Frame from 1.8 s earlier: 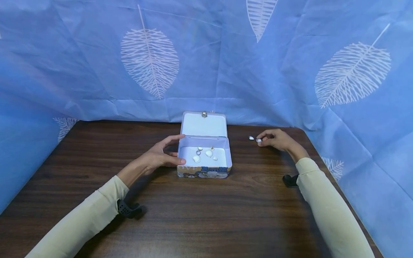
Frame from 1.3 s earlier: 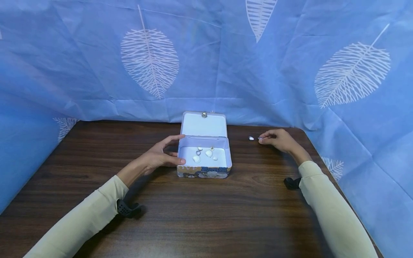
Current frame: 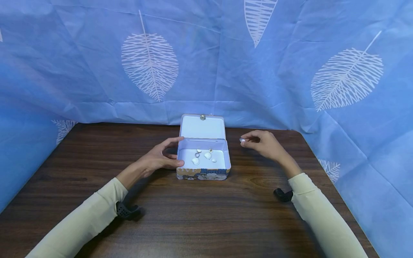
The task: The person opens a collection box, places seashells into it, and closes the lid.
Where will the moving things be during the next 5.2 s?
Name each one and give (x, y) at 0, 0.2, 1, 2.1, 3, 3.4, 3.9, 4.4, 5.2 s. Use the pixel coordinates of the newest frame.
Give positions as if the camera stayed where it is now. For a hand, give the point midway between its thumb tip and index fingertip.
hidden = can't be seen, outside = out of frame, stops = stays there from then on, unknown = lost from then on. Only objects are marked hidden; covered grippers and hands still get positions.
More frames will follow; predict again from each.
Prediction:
small round white seashell: (243, 140) (238, 140) (225, 141) (201, 164) stops
right hand: (246, 141) (241, 141) (228, 143) (212, 147) (237, 138) (248, 134) (253, 137) (253, 139) (252, 142)

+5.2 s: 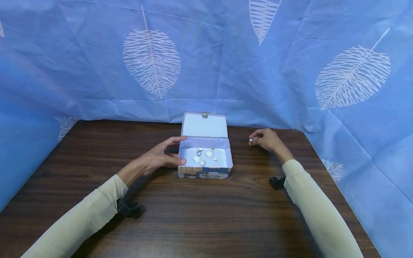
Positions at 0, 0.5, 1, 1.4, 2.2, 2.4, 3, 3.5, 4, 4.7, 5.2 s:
small white seashell: (251, 140) (248, 139) (240, 141) (233, 140) (210, 164) stops
right hand: (254, 141) (251, 141) (243, 142) (235, 141) (216, 148) (217, 148) (233, 140) (254, 135) (270, 135) (273, 136) (273, 136)

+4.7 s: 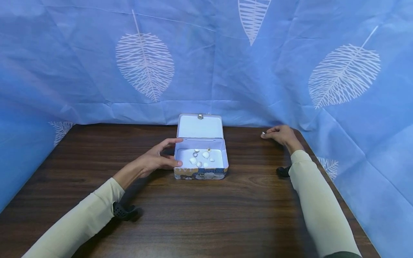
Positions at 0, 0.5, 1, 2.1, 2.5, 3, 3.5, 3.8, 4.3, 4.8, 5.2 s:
small pointed white seashell: (263, 133) (264, 133) (263, 134) (244, 135) (233, 138) (218, 143) (208, 159) stops
left hand: (186, 152) (186, 152) (186, 152) (186, 152) (186, 151) (186, 151) (187, 150) (187, 150) (184, 144) (177, 129) (175, 120)
right hand: (269, 135) (269, 135) (268, 136) (250, 137) (240, 141) (225, 145) (217, 148) (219, 145) (231, 133) (234, 127) (233, 123)

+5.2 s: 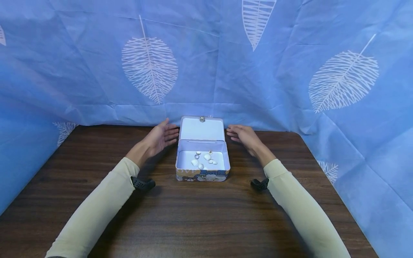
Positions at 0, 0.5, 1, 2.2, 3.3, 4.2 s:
left hand: (177, 122) (178, 115) (179, 111) (178, 109) (184, 121) (184, 134)
right hand: (235, 126) (237, 117) (237, 112) (239, 107) (235, 120) (236, 135)

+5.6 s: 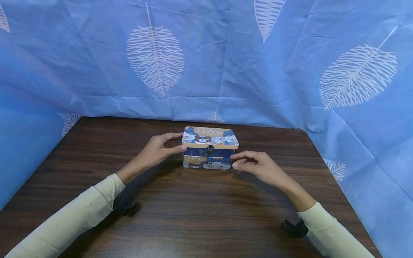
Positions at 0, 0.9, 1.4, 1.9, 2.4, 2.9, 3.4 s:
left hand: (190, 140) (190, 143) (190, 146) (193, 146) (204, 156) stops
right hand: (237, 161) (218, 165) (218, 169) (218, 170) (217, 172) stops

